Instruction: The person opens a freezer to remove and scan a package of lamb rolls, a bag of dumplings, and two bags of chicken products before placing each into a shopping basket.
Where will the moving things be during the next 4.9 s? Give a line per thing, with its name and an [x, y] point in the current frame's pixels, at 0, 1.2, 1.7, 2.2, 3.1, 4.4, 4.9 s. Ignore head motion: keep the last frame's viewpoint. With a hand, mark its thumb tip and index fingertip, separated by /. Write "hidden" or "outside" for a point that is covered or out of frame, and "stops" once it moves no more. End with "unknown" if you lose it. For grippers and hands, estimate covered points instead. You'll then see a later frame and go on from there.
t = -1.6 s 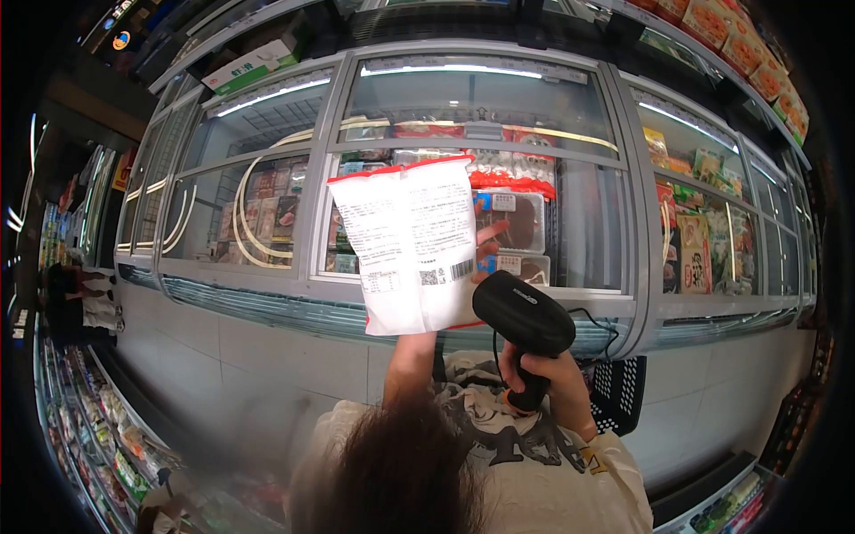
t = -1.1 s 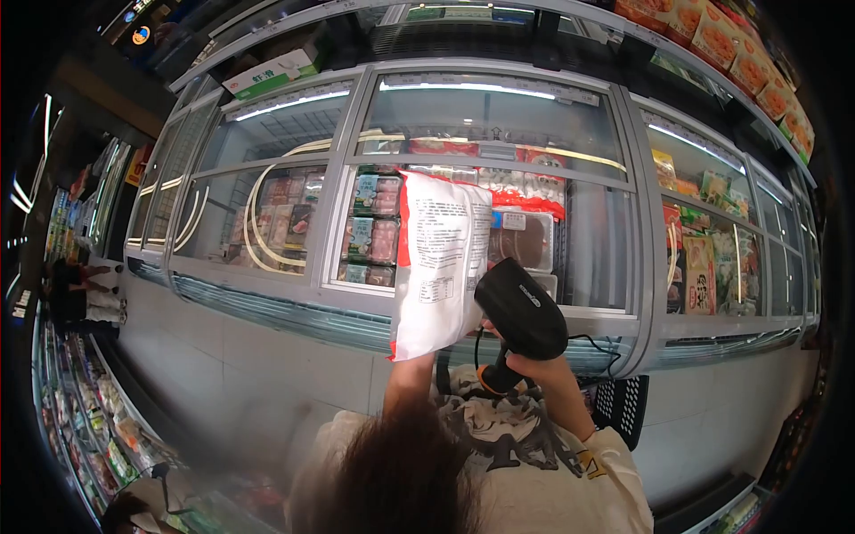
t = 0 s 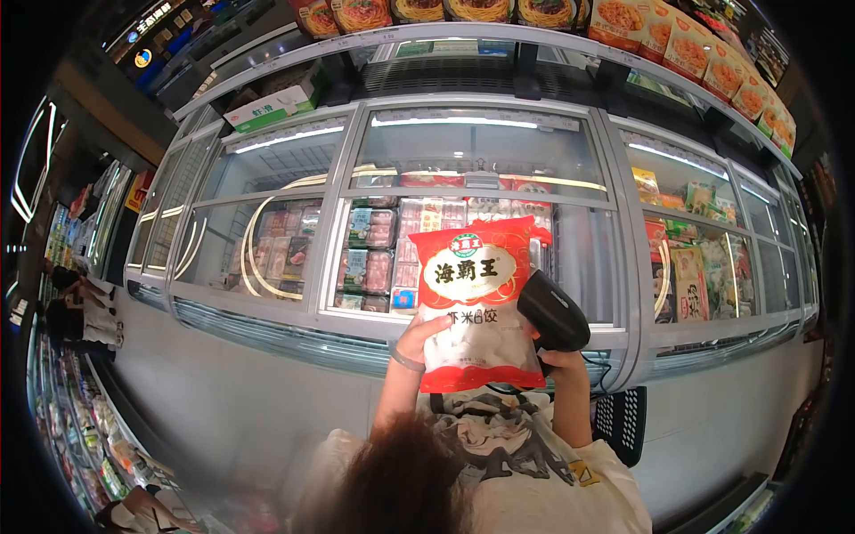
red and white bag of dumplings: [477, 304] [534, 408] [576, 440] [615, 453] [562, 429] [559, 439] [557, 440]
black handheld barcode scanner: [553, 316] outside outside outside outside hidden hidden
left hand: [447, 321]/[455, 289] [523, 416]/[543, 402] [594, 459]/[603, 456] [641, 469]/[644, 455] [574, 439]/[579, 429] [569, 445]/[571, 435] [560, 452]/[567, 439]
right hand: [543, 361]/[535, 311] outside outside outside outside unknown

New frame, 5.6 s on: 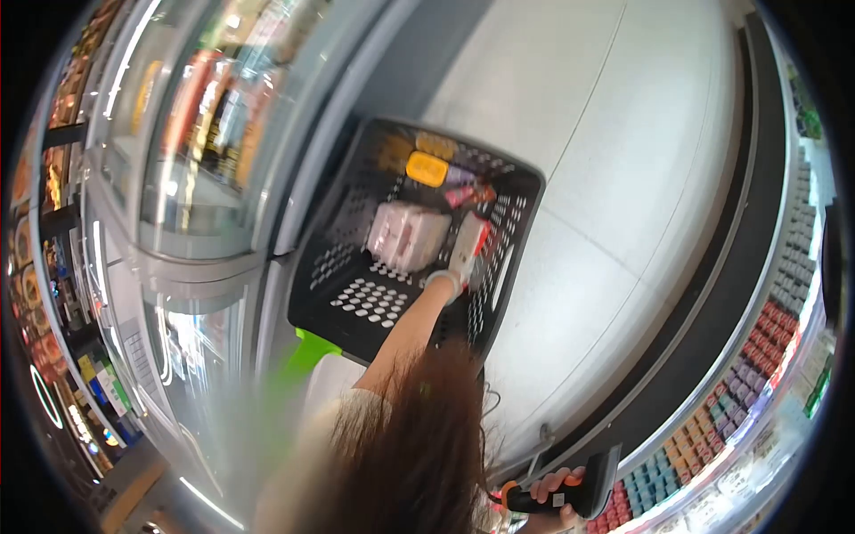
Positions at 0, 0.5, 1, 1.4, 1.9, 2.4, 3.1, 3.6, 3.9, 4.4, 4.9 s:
black handheld barcode scanner: [574, 491] outside outside [191, 493] [128, 454] [48, 375] [97, 321] [99, 335] [106, 347] [115, 365] [122, 385]
sliding glass freezer lid: [109, 278] [109, 278] [109, 278] [109, 278] [109, 278] [109, 278] [111, 284] [117, 299] [120, 311] [128, 326] [134, 343]
left hand: [454, 286]/[454, 283] [211, 421]/[215, 412] [193, 454]/[196, 448] [168, 448]/[169, 443] [176, 455]/[177, 450] [130, 420]/[129, 414] [114, 329]/[106, 320] [124, 344]/[114, 333] [130, 359]/[119, 347] [140, 375]/[129, 364] [151, 393]/[140, 382]
right hand: [564, 511]/[574, 475] outside outside [204, 511]/[201, 493] [138, 469]/[135, 450] [62, 387]/[56, 378] [99, 330]/[101, 319] [101, 344]/[106, 337] [108, 355]/[111, 347] [120, 375]/[122, 366] [126, 394]/[129, 384]

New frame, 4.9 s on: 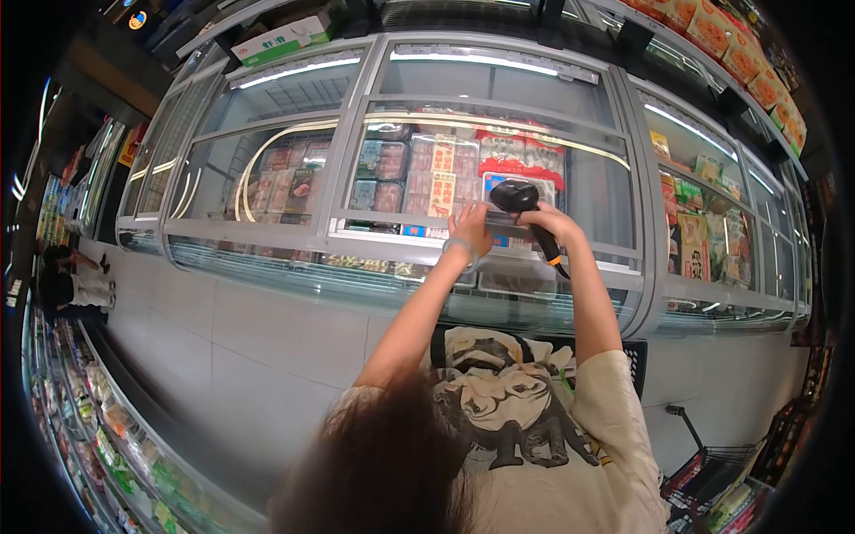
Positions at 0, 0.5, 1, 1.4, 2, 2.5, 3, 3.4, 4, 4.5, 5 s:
black handheld barcode scanner: [521, 207] [523, 224] [524, 228] [522, 235] [529, 254] [581, 435] [585, 460] [575, 473] [620, 452] [650, 442] [672, 431]
black shopping basket with green handle: [631, 370] [631, 370] [631, 370] [631, 370] [631, 370] [631, 370] [631, 370] [631, 370] [648, 417] [668, 409] [689, 401]
sliding glass freezer lid: [494, 171] [492, 185] [490, 188] [492, 191] [496, 193] [513, 188] [527, 182] stops
left hand: [486, 235]/[488, 209] [488, 253]/[487, 222] [494, 262]/[487, 224] [494, 272]/[488, 226] [495, 274]/[489, 229] [496, 275]/[488, 229] [500, 282]/[498, 239] [572, 448]/[589, 434] [607, 439]/[619, 425] [637, 428]/[648, 416] [660, 419]/[667, 407]
right hand: [521, 221]/[515, 214] [523, 238]/[516, 228] [520, 243]/[516, 236] [516, 252]/[517, 243] [514, 271]/[518, 259] [565, 435]/[574, 428] [577, 463]/[579, 454] [581, 469]/[580, 463] [614, 457]/[613, 452] [647, 446]/[645, 438] [668, 433]/[666, 429]

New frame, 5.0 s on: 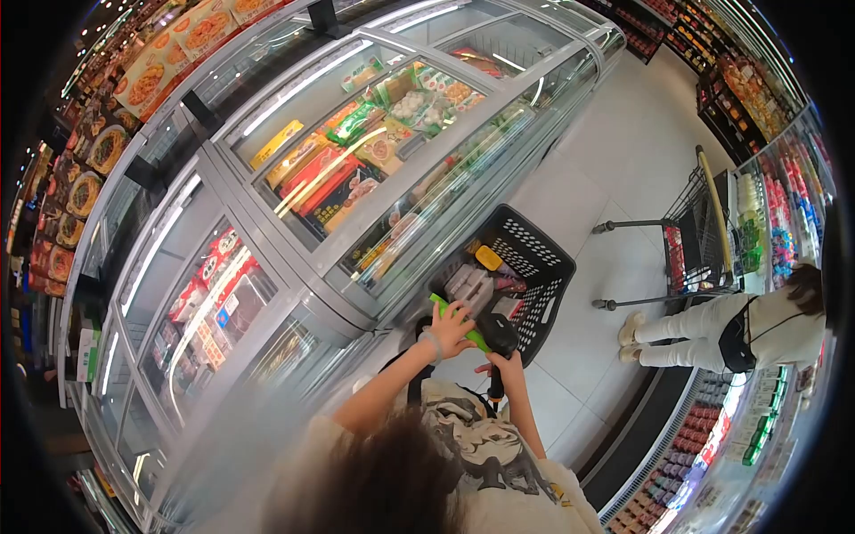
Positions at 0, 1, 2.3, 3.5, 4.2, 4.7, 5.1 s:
black handheld barcode scanner: [498, 343] [571, 241] [603, 183] [633, 130] [638, 118] [644, 101] [649, 90]
black shopping basket with green handle: [505, 283] [550, 221] [580, 179] [603, 139] [613, 130] [619, 113] [625, 104]
left hand: [474, 346]/[471, 326] [545, 251]/[542, 234] [587, 188]/[583, 175] [606, 130]/[603, 131] [617, 115]/[614, 115] [624, 99]/[621, 100] [629, 91]/[627, 92]
right hand: [489, 355]/[491, 348] [568, 247]/[565, 247] [600, 188]/[597, 186] [631, 128]/[626, 131] [636, 116]/[633, 117] [642, 99]/[639, 101] [648, 88]/[646, 92]

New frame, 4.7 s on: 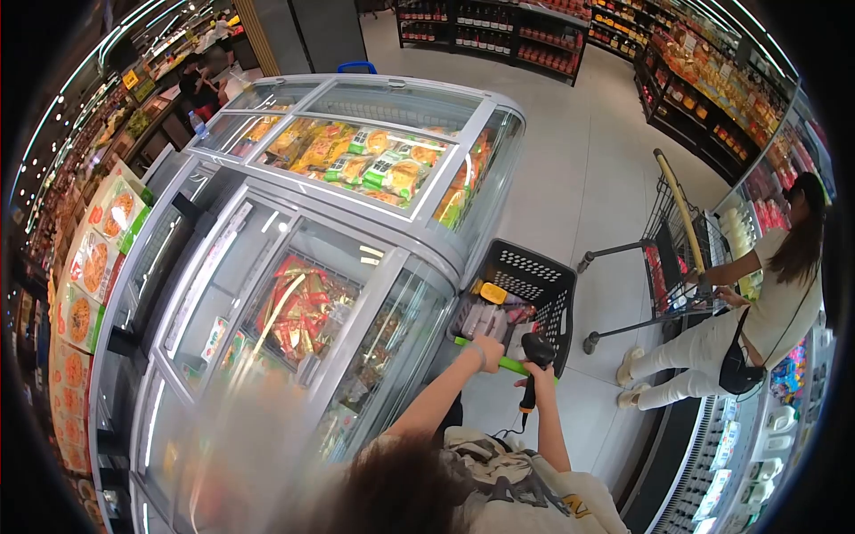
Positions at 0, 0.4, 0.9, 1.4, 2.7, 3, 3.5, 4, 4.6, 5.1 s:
black handheld barcode scanner: [536, 359] [558, 297] [572, 238] [583, 194] [600, 120] [591, 98] [561, 72] [523, 61] [512, 58] [499, 56]
black shopping basket with green handle: [516, 307] [534, 253] [548, 207] [562, 172] [559, 108] [546, 96] [522, 80] [493, 71] [480, 68] [476, 54]
left hand: [492, 365]/[491, 359] [516, 309]/[514, 305] [536, 251]/[534, 249] [551, 204]/[548, 203] [579, 128]/[575, 130] [577, 112]/[572, 114] [557, 90]/[553, 92] [525, 76]/[521, 80] [512, 76]/[508, 79] [488, 71]/[479, 68]
right hand: [528, 363]/[526, 359] [552, 299]/[550, 300] [569, 239]/[566, 241] [579, 193]/[576, 196] [592, 114]/[590, 117] [583, 93]/[580, 97] [556, 70]/[555, 75] [523, 61]/[521, 65] [515, 57]/[513, 63] [503, 54]/[500, 60]

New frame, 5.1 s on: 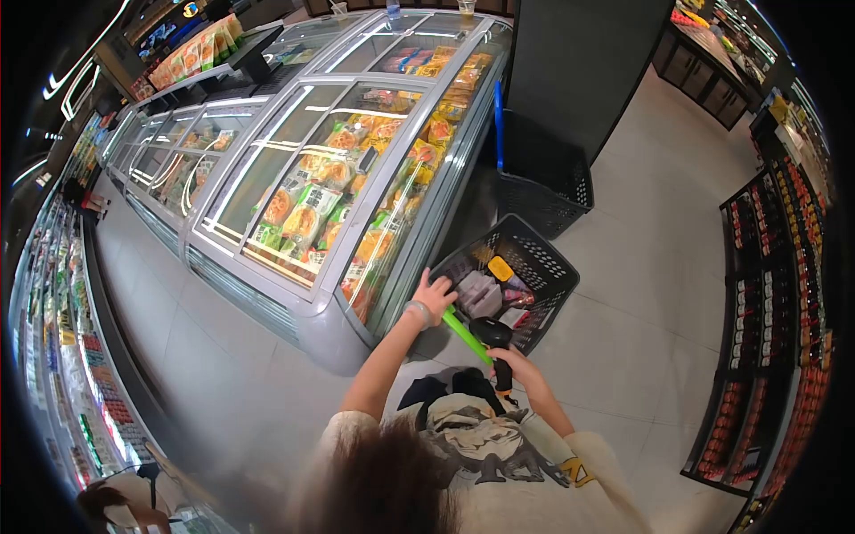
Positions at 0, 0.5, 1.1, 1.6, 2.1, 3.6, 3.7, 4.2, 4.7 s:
black handheld barcode scanner: [494, 343] [482, 287] [474, 217] [460, 182] [460, 158] [388, 94] [375, 93] [354, 143] [347, 143]
black shopping basket with green handle: [505, 288] [522, 278] [511, 246] [498, 219] [491, 197] [454, 151] stops
left hand: [438, 315]/[449, 295] [460, 268]/[462, 266] [461, 216]/[469, 222] [436, 214]/[440, 211] [385, 245]/[393, 241] [340, 205]/[343, 199] [340, 200]/[342, 196] [359, 176]/[339, 182] [354, 171]/[328, 177]
right hand: [491, 351]/[489, 347] [477, 291]/[475, 293] [468, 221]/[462, 217] [456, 185]/[451, 184] [454, 157]/[451, 156] [389, 108]/[396, 96] [378, 107]/[384, 95] [367, 151]/[357, 134] [359, 156]/[353, 138]

